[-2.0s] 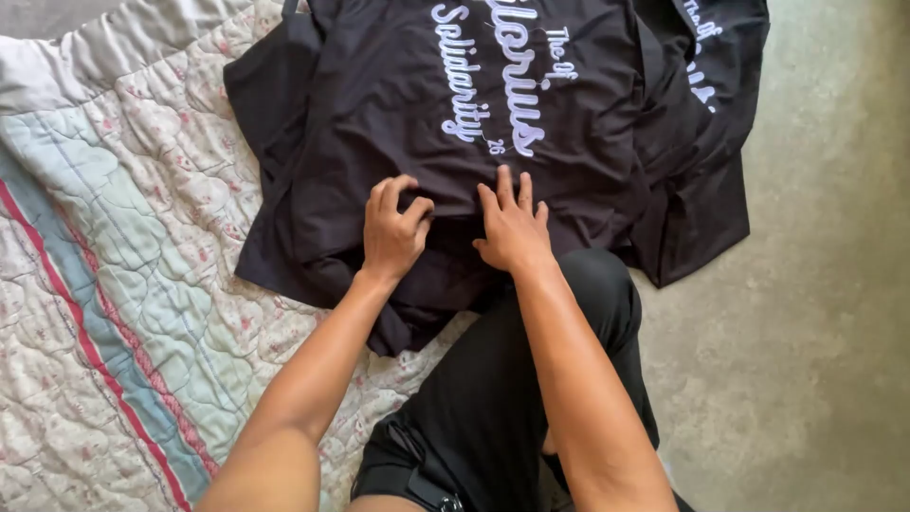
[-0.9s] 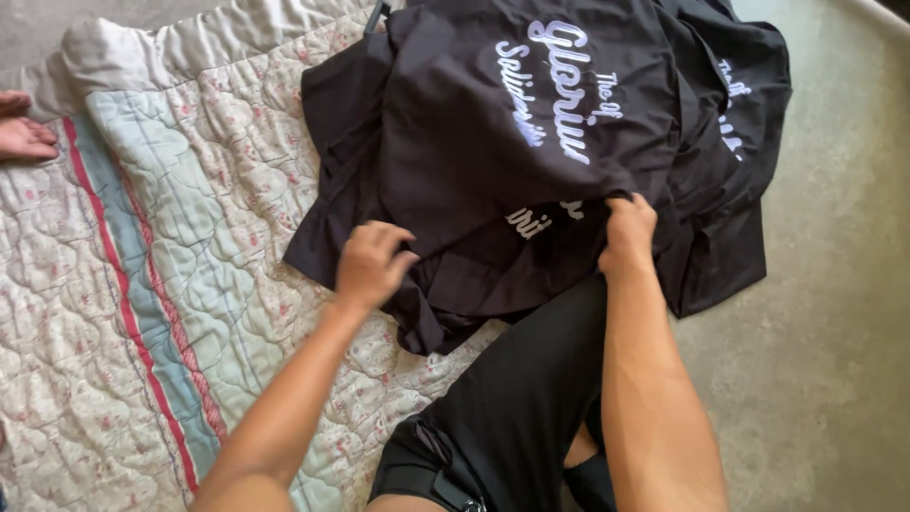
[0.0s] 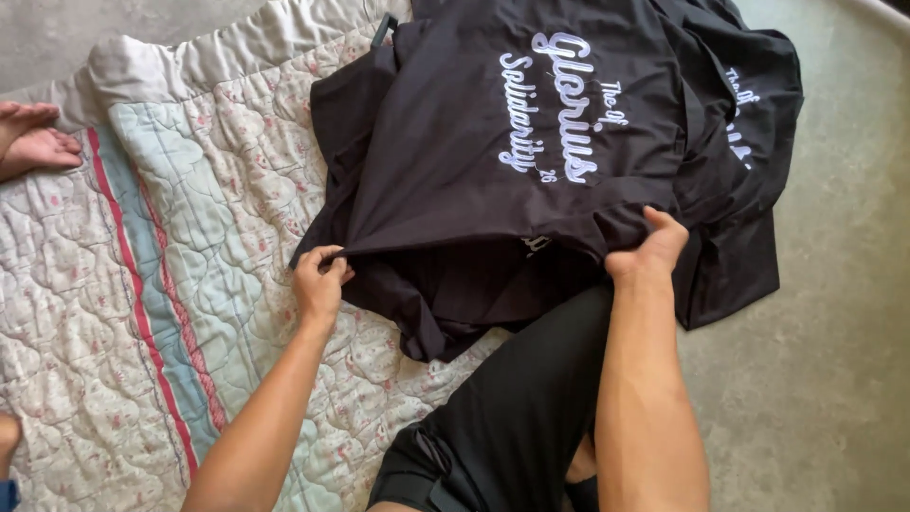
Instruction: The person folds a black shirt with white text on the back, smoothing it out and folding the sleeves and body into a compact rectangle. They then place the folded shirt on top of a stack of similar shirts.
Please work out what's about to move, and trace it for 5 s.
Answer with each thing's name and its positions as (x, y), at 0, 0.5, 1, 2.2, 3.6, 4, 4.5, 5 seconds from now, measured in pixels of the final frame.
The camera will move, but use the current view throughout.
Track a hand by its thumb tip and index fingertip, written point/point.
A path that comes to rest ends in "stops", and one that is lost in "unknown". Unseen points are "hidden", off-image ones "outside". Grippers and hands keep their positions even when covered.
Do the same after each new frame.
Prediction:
black long-sleeved shirt with white lettering: (519, 128) (547, 140) (651, 127) (672, 145) (735, 128) (741, 122) (740, 127) (725, 130)
left hand: (342, 261)/(343, 251) (388, 264)/(385, 248) (507, 219)/(505, 200) (539, 213)/(556, 187) (552, 213)/(557, 197) (555, 208)/(556, 205) (546, 210)/(547, 202) (534, 177)/(537, 165)
right hand: (642, 200)/(637, 200) (670, 233)/(697, 190) (866, 236)/(909, 178) (853, 238)/(909, 192) (715, 231)/(772, 194) (735, 239)/(771, 201) (764, 267)/(798, 228) (793, 275)/(822, 251)

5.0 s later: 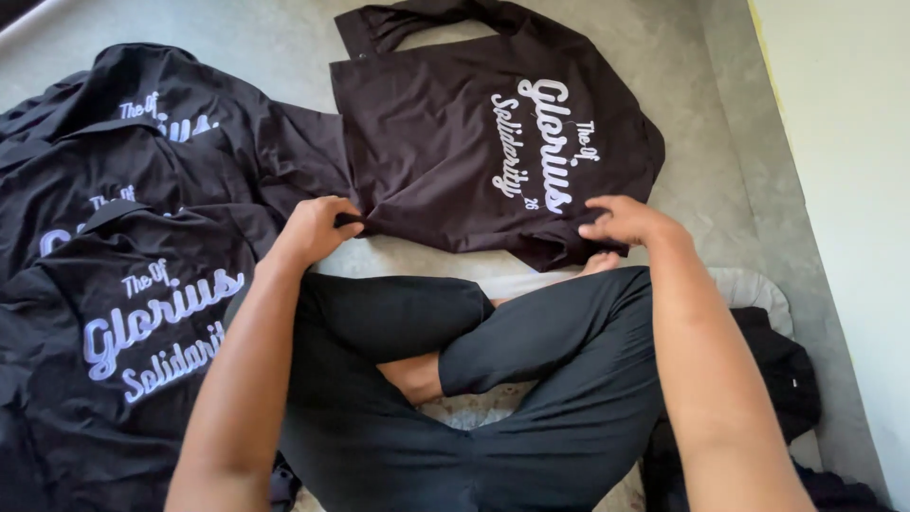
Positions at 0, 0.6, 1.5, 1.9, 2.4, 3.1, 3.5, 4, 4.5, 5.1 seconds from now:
left hand: (361, 227)/(359, 216) (363, 235)/(364, 221) (354, 235)/(357, 227) (364, 236)/(364, 226) (363, 225)/(362, 215) (361, 239)/(360, 231) (370, 241)/(369, 230) (354, 212)/(345, 198) (350, 220)/(347, 213) (345, 205)/(340, 195)
right hand: (580, 230)/(589, 206) (621, 222)/(625, 201) (621, 218)/(638, 191) (683, 169)/(686, 170) (646, 198)/(646, 181) (646, 200)/(647, 203) (622, 213)/(623, 205) (623, 154)/(639, 133) (641, 193)/(650, 190) (648, 190)/(662, 188)

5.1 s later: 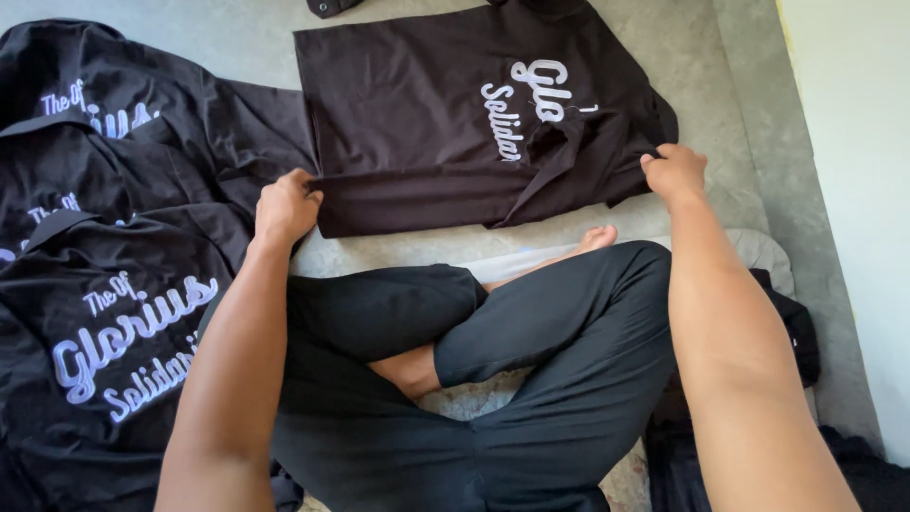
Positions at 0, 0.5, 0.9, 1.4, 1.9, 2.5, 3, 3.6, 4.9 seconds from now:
left hand: (321, 195)/(313, 183) (329, 198)/(323, 189) (319, 196)/(320, 189) (385, 210)/(373, 211) (529, 227)/(517, 202) (455, 194)/(451, 197) (376, 259)/(367, 220) (346, 194)/(335, 173) (318, 207)/(288, 164)
right hand: (647, 154)/(662, 150) (639, 161)/(647, 155) (653, 150)/(658, 147) (622, 174)/(619, 168) (608, 178)/(604, 162) (607, 173)/(603, 157) (632, 156)/(611, 167) (631, 172)/(632, 185) (634, 189)/(633, 194)

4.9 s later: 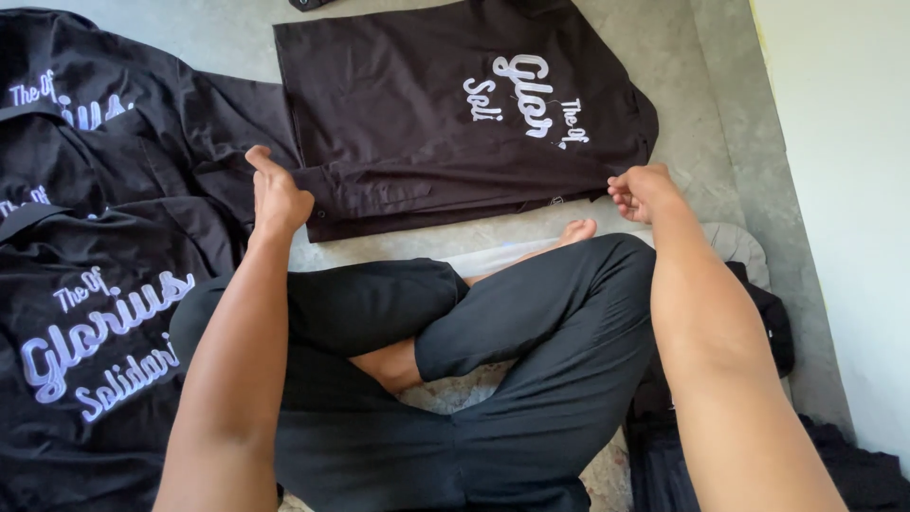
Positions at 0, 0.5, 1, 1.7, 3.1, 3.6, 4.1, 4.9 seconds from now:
left hand: (296, 198)/(265, 153) (307, 200)/(271, 152) (313, 204)/(277, 152) (358, 226)/(344, 215) (350, 218)/(344, 217) (350, 218)/(347, 215) (350, 217)/(348, 217) (363, 221)/(349, 220)
right hand: (614, 181)/(613, 186) (554, 143)/(556, 126) (549, 134)/(553, 133) (563, 183)/(567, 180) (581, 192)/(580, 178) (532, 203)/(530, 187) (526, 198)/(535, 197) (518, 206)/(526, 206)

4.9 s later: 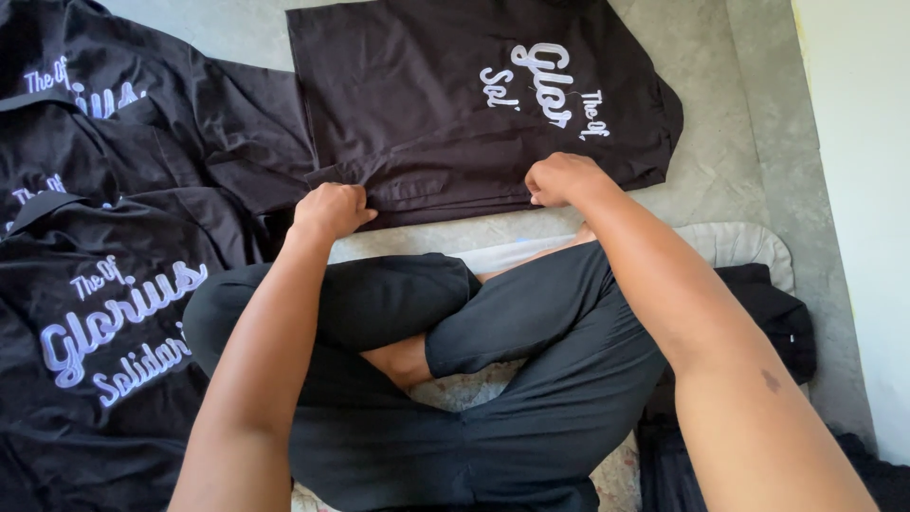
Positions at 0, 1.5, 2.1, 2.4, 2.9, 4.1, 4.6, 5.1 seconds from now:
black long-sleeved shirt with white lettering: (481, 107) (484, 108) (487, 108) (487, 114) (483, 113) (481, 131) stops
left hand: (373, 215)/(359, 212) (344, 203)/(306, 195) (346, 209)/(320, 196) (356, 216)/(312, 191) (349, 218)/(303, 195) (386, 189)/(372, 149) (385, 183)/(351, 145) (359, 155)/(336, 137)
right hand: (532, 202)/(540, 202) (627, 169)/(645, 172) (642, 172)/(699, 165) (646, 172)/(682, 161) (645, 179)/(686, 159) (590, 158)/(595, 123) (589, 149)/(607, 113) (609, 145)/(613, 119)

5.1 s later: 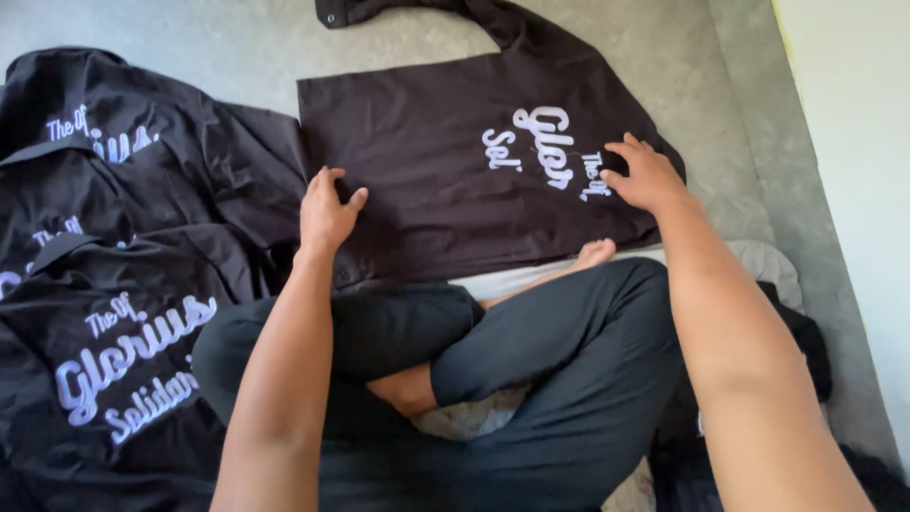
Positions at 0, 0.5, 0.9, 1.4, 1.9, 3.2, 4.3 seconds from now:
black long-sleeved shirt with white lettering: (483, 165) (483, 158) (472, 158) (471, 151) (477, 160) (483, 195) (485, 199)
left hand: (362, 192)/(340, 175) (333, 134)/(321, 123) (305, 90)/(284, 80) (289, 79)/(290, 78) (288, 109)/(289, 108) (329, 205)/(298, 180) (332, 208)/(317, 189)
right hand: (606, 173)/(609, 148) (610, 100)/(612, 82) (594, 53)/(598, 53) (604, 38)/(608, 34) (612, 53)/(619, 63) (517, 83)/(517, 63) (524, 151)/(526, 125)

